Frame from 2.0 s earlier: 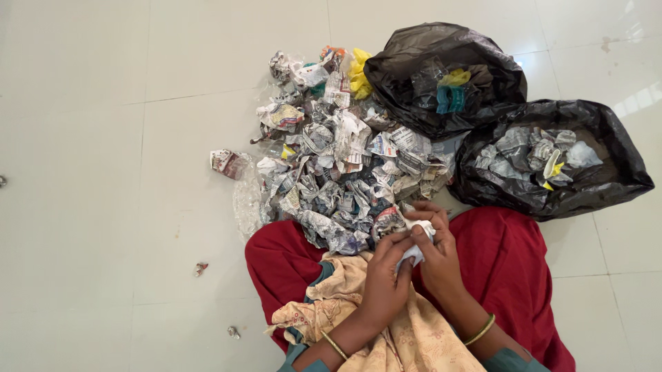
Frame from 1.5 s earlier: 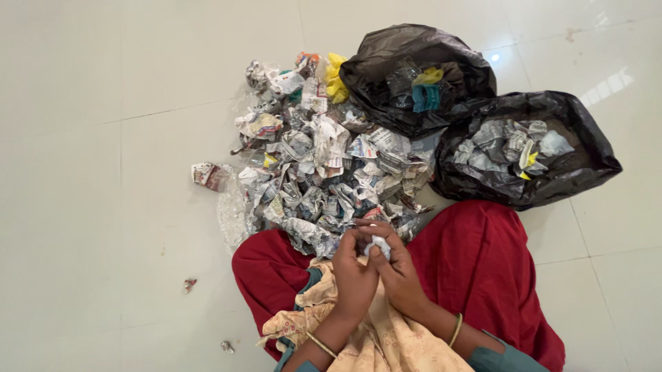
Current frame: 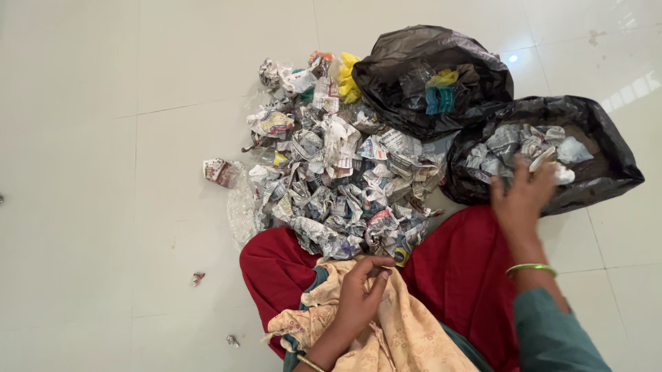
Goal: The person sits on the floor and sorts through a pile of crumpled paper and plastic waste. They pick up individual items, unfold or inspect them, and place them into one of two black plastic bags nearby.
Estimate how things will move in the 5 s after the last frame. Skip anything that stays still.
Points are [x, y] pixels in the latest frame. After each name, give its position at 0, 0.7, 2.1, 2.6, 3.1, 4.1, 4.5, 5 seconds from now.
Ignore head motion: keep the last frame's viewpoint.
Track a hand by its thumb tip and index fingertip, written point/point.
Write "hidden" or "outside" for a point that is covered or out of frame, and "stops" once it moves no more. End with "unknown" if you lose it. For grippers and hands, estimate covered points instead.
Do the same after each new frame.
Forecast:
clear plastic bottle: hidden [364, 192] [360, 184] [399, 205] [397, 224] [409, 44] stops
left hand: [388, 274]/[393, 262] [380, 277]/[385, 268] [373, 279]/[377, 269] [364, 253]/[351, 226] [381, 251]/[377, 239] [350, 249]/[347, 234] [371, 261]/[371, 248] [370, 268]/[371, 256]
right hand: [494, 177]/[518, 157] [374, 223]/[365, 204] [379, 202]/[372, 191] [440, 211]/[438, 191] [456, 225]/[465, 182] [425, 123]/[436, 119] [426, 197]/[425, 188] [422, 157]/[417, 134]

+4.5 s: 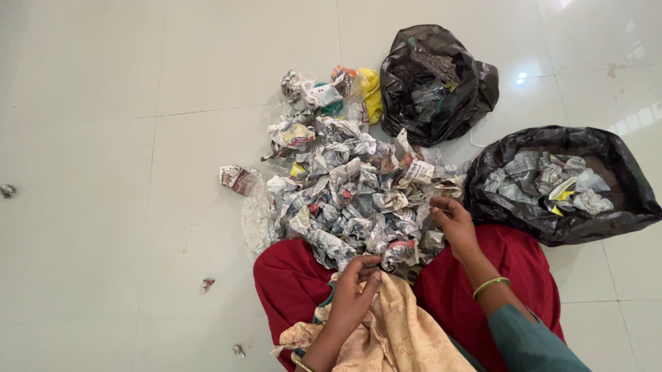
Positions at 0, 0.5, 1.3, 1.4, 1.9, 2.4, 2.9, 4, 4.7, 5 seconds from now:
black bag of plastic waste: [437, 84] [437, 84] [449, 89] [452, 89] [446, 94] [457, 99] stops
newspaper piece with percent print: hidden hidden [418, 159] [418, 159] [418, 159] [412, 160] [383, 264] [395, 283] [401, 272] [396, 277]
newspaper scrap with small text: [419, 172] [419, 172] [419, 172] [419, 172] [419, 172] [407, 180] hidden [346, 223] stops
left hand: [378, 275]/[379, 261] [377, 282]/[378, 269] [384, 279]/[384, 268] [385, 279]/[384, 268] [379, 281]/[379, 269] [381, 284]/[381, 271] [386, 279]/[360, 238] [404, 293]/[397, 246] [370, 269]/[367, 266] [367, 264]/[361, 253]
right hand: [434, 211]/[432, 202] [432, 171]/[428, 149] [496, 137]/[499, 114] [467, 136]/[466, 117] [438, 166]/[436, 148] [419, 190]/[419, 176] [405, 281]/[401, 269] [406, 297]/[400, 282] [436, 261]/[432, 258] [422, 274]/[419, 250]

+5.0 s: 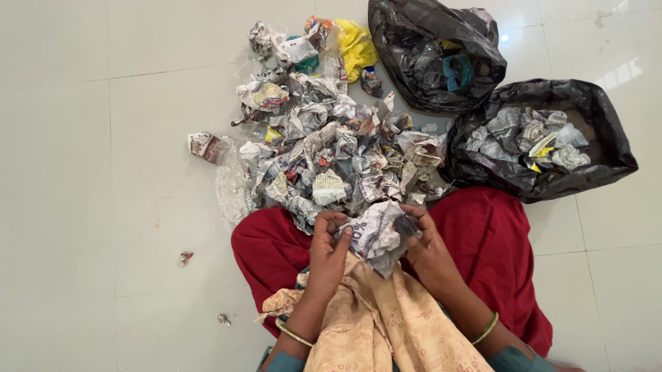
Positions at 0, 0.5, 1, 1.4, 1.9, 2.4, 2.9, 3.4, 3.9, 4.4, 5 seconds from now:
newspaper piece with percent print: [379, 237] [386, 233] [381, 224] [380, 231] [374, 233] [380, 238] [379, 231] [388, 238] [382, 240] [458, 188] [551, 126]
left hand: [351, 226]/[345, 216] [328, 220]/[325, 211] [380, 243]/[354, 199] [372, 233]/[364, 221] [351, 227]/[345, 217] [352, 231]/[354, 219] [382, 249]/[382, 238] [385, 246]/[376, 233] [377, 240]/[375, 233] [378, 241]/[385, 236] [373, 242]/[379, 237]
right hand: [404, 233]/[401, 210] [413, 227]/[417, 209] [391, 247]/[399, 218] [390, 247]/[392, 228] [398, 239]/[407, 229] [408, 232]/[406, 211] [380, 244]/[374, 221] [391, 233]/[382, 229] [370, 265]/[366, 235] [470, 191]/[460, 210] [526, 130]/[580, 108]

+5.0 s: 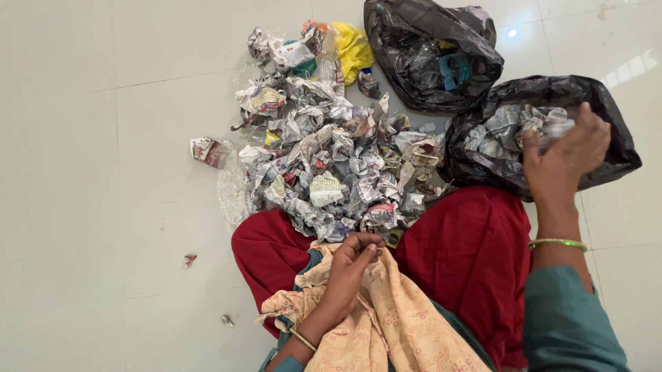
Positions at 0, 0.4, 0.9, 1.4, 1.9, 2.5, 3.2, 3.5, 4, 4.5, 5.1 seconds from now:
black bag of plastic waste: [433, 55] [433, 55] [422, 59] [433, 69] [442, 62] [443, 56] stops
crumpled brown and white newspaper piece: hidden hidden hidden hidden hidden [377, 130] [378, 116] [392, 160] [381, 229] [383, 241] [376, 239]
left hand: [372, 246]/[378, 241] [383, 214]/[386, 208] [413, 111]/[417, 88] [407, 170]/[396, 150] [416, 131]/[401, 124] [405, 177]/[405, 163] [375, 238]/[379, 228] [372, 231]/[361, 207] [384, 251]/[377, 233] [377, 241]/[379, 240] [362, 233]/[366, 230]
right hand: [529, 130]/[586, 107] [484, 120]/[510, 90] [447, 98]/[441, 89] [499, 49]/[512, 24] [476, 57]/[477, 41] [425, 142]/[426, 112] [376, 157]/[385, 129] [403, 200]/[403, 179] [404, 234]/[400, 220] [392, 244]/[393, 223] [380, 254]/[374, 223]

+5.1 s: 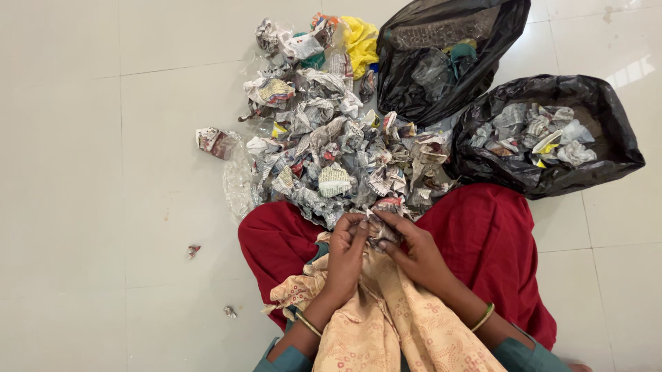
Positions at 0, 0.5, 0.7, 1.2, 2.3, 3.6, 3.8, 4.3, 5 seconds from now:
black bag of paper waste: [544, 135] [544, 135] [544, 135] [544, 135] [531, 132] [538, 145] [537, 147] [555, 161] [536, 148]
crumpled brown and white newspaper piece: [381, 228] [383, 230] [389, 222] [389, 231] [558, 111] hidden hidden hidden hidden
left hand: [365, 224]/[369, 221] [375, 226]/[379, 227] [385, 231]/[375, 211] [398, 247]/[392, 216] [453, 151]/[455, 144] [428, 174]/[428, 162] [424, 187]/[418, 174] [449, 141]/[458, 125] [435, 195]/[433, 188]
right hand: [382, 245]/[378, 214] [389, 244]/[381, 213] [392, 232]/[385, 213] [400, 234]/[399, 218] [544, 131]/[552, 119] [485, 173]/[496, 138] [484, 168]/[497, 136] [501, 180]/[514, 152] [484, 166]/[493, 139]

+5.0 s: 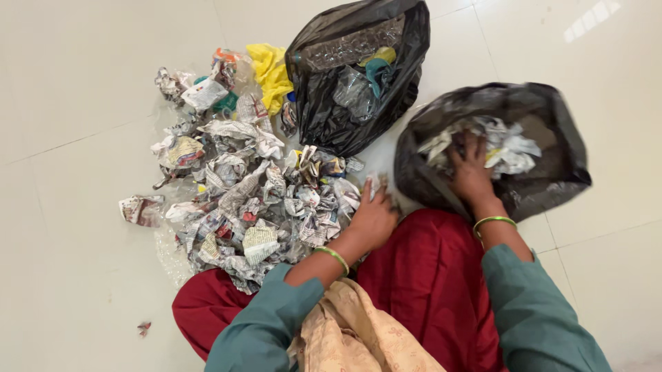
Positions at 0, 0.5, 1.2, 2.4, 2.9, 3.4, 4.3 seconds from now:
black bag of paper waste: [491, 152] [473, 135] [475, 132] [483, 133] stops
clear plastic cup: hidden hidden hidden hidden hidden [329, 257] [325, 274]
left hand: [389, 223]/[387, 214] [400, 143]/[404, 131] [424, 127]/[427, 98] [282, 248]/[280, 231] [314, 242]/[314, 242] [329, 287]/[310, 262] [331, 295]/[306, 259]
right hand: [442, 174]/[447, 144] [444, 152]/[454, 124] [530, 133]/[540, 110] [366, 253]/[361, 236] [352, 288]/[339, 272] [349, 271]/[349, 235] [352, 281]/[349, 258]

